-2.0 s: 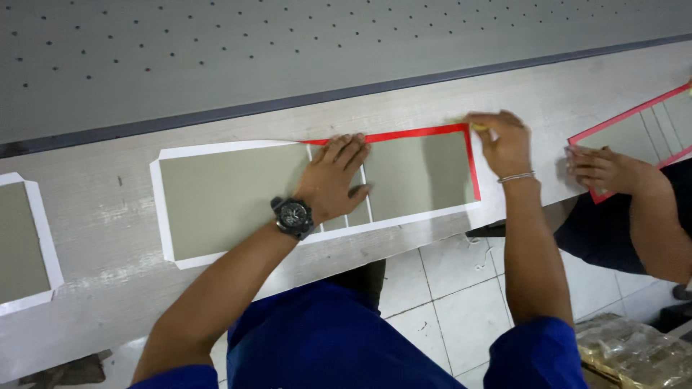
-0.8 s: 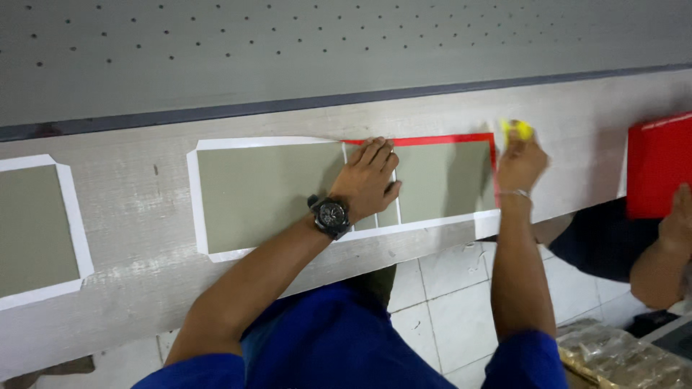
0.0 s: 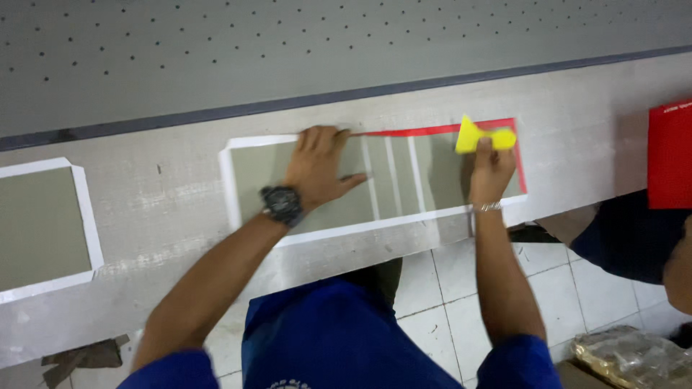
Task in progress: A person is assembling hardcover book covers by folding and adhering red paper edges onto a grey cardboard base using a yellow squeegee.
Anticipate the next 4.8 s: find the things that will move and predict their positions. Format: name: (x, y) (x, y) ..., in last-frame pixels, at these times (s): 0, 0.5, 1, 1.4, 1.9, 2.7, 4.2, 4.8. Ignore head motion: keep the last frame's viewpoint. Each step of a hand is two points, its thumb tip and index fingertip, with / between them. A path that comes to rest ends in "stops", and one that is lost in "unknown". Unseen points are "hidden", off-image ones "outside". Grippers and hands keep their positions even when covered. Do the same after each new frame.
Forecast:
yellow plastic squeegee: (483, 137) (435, 160) (479, 143) (430, 134) (366, 135) (389, 154) (586, 158) (584, 169)
grey cardboard book cover with red paper: (377, 182) (409, 177) (406, 177) (407, 178) (399, 178) (401, 179) (416, 195) (331, 160)
left hand: (369, 179)/(350, 133) (393, 178)/(381, 139) (384, 182)/(375, 146) (383, 179)/(376, 149) (326, 179)/(310, 141) (309, 183)/(304, 151) (414, 191)/(380, 139) (374, 208)/(375, 212)
right hand: (481, 138)/(482, 129) (441, 161)/(429, 156) (483, 149)/(478, 153) (429, 139)/(429, 137) (363, 136)/(355, 132) (391, 157)/(386, 154) (584, 154)/(585, 151) (580, 164)/(581, 164)

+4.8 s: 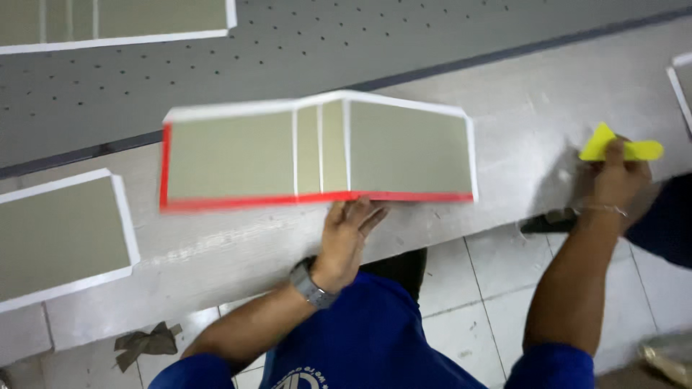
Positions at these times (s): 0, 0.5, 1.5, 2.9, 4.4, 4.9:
yellow plastic squeegee: (619, 148) (404, 213) (520, 188) (517, 178) (513, 201) (473, 76)
grey cardboard book cover with red paper: (322, 152) (334, 184) (328, 204) stops
left hand: (367, 198)/(370, 201) (407, 169)/(418, 148) (462, 158)/(487, 126) (464, 156)/(488, 129) (428, 116)/(438, 85) (412, 158)/(377, 109)
right hand: (614, 143)/(616, 142) (413, 214)/(412, 204) (513, 186)/(523, 187) (507, 178)/(515, 178) (505, 201)/(502, 195) (466, 91)/(468, 84)

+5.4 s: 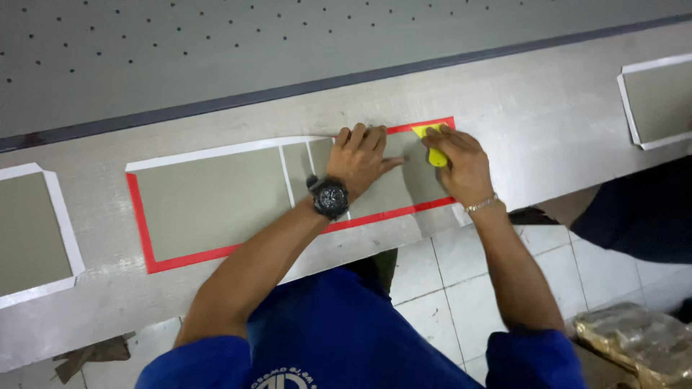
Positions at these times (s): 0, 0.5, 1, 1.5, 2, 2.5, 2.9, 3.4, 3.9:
yellow plastic squeegee: (434, 144) (430, 112) (448, 162) (421, 136) (393, 142) (505, 111) (382, 140) (342, 173) (414, 119)
grey cardboard book cover with red paper: (301, 192) (295, 197) (293, 197) (369, 177) (368, 177) (366, 179) stops
left hand: (405, 163)/(383, 131) (384, 186)/(372, 148) (323, 189)/(299, 142) (392, 169)/(372, 130) (371, 180)/(365, 140) (369, 174)/(362, 148) (343, 172)/(326, 125) (326, 178)/(311, 141) (314, 193)/(303, 151)
right hand: (440, 154)/(424, 145) (431, 126)/(426, 121) (449, 165)/(448, 155) (428, 138)/(417, 133) (408, 147)/(390, 140) (494, 119)/(501, 118) (383, 145)/(384, 142) (345, 177)/(335, 171) (407, 127)/(407, 125)

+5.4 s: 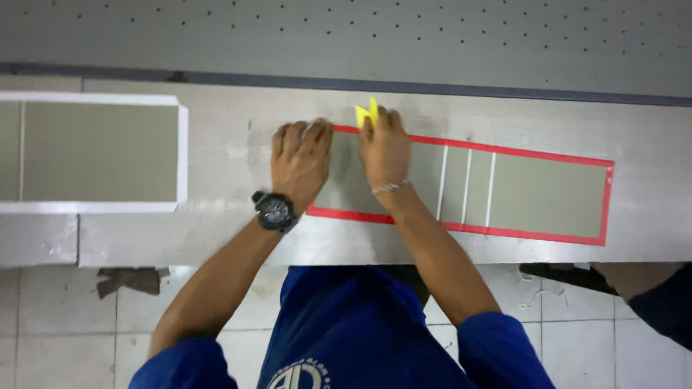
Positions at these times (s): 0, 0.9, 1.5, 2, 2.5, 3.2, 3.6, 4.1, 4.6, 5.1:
yellow plastic squeegee: (369, 113) (599, 185) outside (482, 116) (594, 218) (561, 201) (474, 200) (473, 240) (554, 173) (576, 265)
grey cardboard book cover with red paper: (457, 185) (433, 189) outside outside outside outside hidden hidden hidden hidden
grey cardboard book cover with red paper: (81, 152) (81, 152) (24, 166) (68, 156) (343, 190) (368, 201) (361, 194) stops
left hand: (324, 144)/(331, 127) (287, 135)/(299, 117) (82, 159)/(38, 169) (103, 147)/(49, 165) (402, 214)/(389, 173) (507, 182)/(551, 169) (520, 178)/(533, 185) (522, 161)/(519, 164) (497, 152)/(497, 156) outside
right hand: (368, 123)/(378, 115) (598, 177)/(601, 187) outside (473, 116)/(476, 112) (583, 215)/(587, 213) (546, 203)/(550, 198) (484, 218)/(482, 204) (488, 250)/(478, 242) (542, 171)/(542, 171) (564, 261)/(567, 253)

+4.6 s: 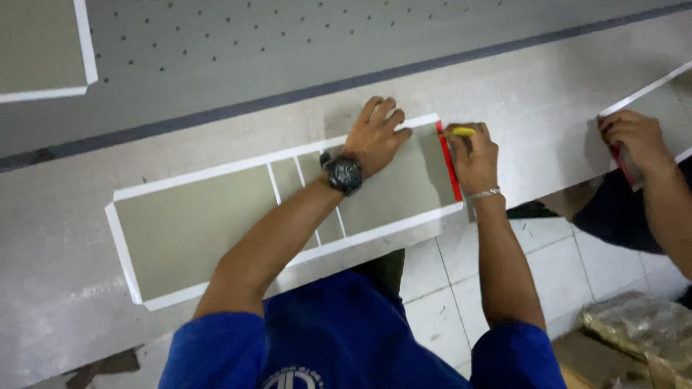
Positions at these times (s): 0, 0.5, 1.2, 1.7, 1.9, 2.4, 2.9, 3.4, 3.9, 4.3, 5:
yellow plastic squeegee: (460, 132) (502, 212) (432, 183) (431, 186) (425, 181) (505, 148) (424, 104) (482, 121) (416, 151) (445, 126) (427, 150)
grey cardboard book cover with red paper: (289, 209) (290, 206) (319, 199) (317, 202) (304, 203) (281, 210) (286, 212) (288, 208) (289, 212) (318, 193) (362, 179)
grey cardboard book cover with red paper: (43, 48) (32, 36) outside outside outside (22, 269) stops
left hand: (405, 128)/(406, 131) outside outside outside (9, 233)/outside (397, 179)/(379, 119) (400, 168)/(373, 133) (379, 197)/(371, 152) (314, 190)/(291, 143) (331, 178)/(309, 142) (371, 174)/(361, 137)
right hand: (449, 134)/(449, 133) (491, 211)/(492, 202) (429, 187)/(433, 162) (429, 188)/(430, 166) (426, 188)/(428, 174) (500, 146)/(503, 141) (422, 124)/(420, 113) (473, 135)/(472, 132) (413, 157)/(414, 155) (442, 130)/(449, 122) (416, 149)/(411, 144)

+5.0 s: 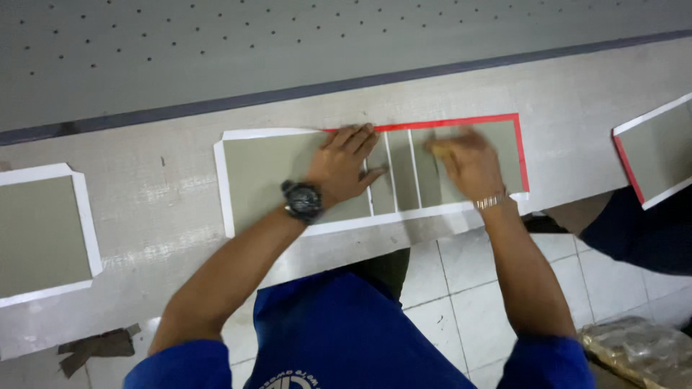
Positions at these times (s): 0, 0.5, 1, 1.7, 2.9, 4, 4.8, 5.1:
yellow plastic squeegee: (441, 150) (509, 117) (388, 135) (362, 164) (238, 164) (578, 139) (546, 211) (569, 232)
grey cardboard book cover with red paper: (374, 176) (369, 172) (371, 174) (367, 175) (368, 177) (380, 173) (376, 176) (395, 98)
left hand: (385, 170)/(377, 133) (377, 172)/(372, 141) (340, 169)/(322, 119) (308, 188)/(294, 143) (284, 223)/(275, 204) (413, 171)/(384, 119) (417, 158)/(394, 117) (368, 50)/(372, 54)
right hand: (431, 148)/(426, 143) (497, 131)/(499, 128) (387, 135)/(387, 130) (363, 163)/(358, 160) (243, 168)/(234, 167) (573, 136)/(579, 139) (544, 212)/(547, 216) (566, 227)/(562, 232)

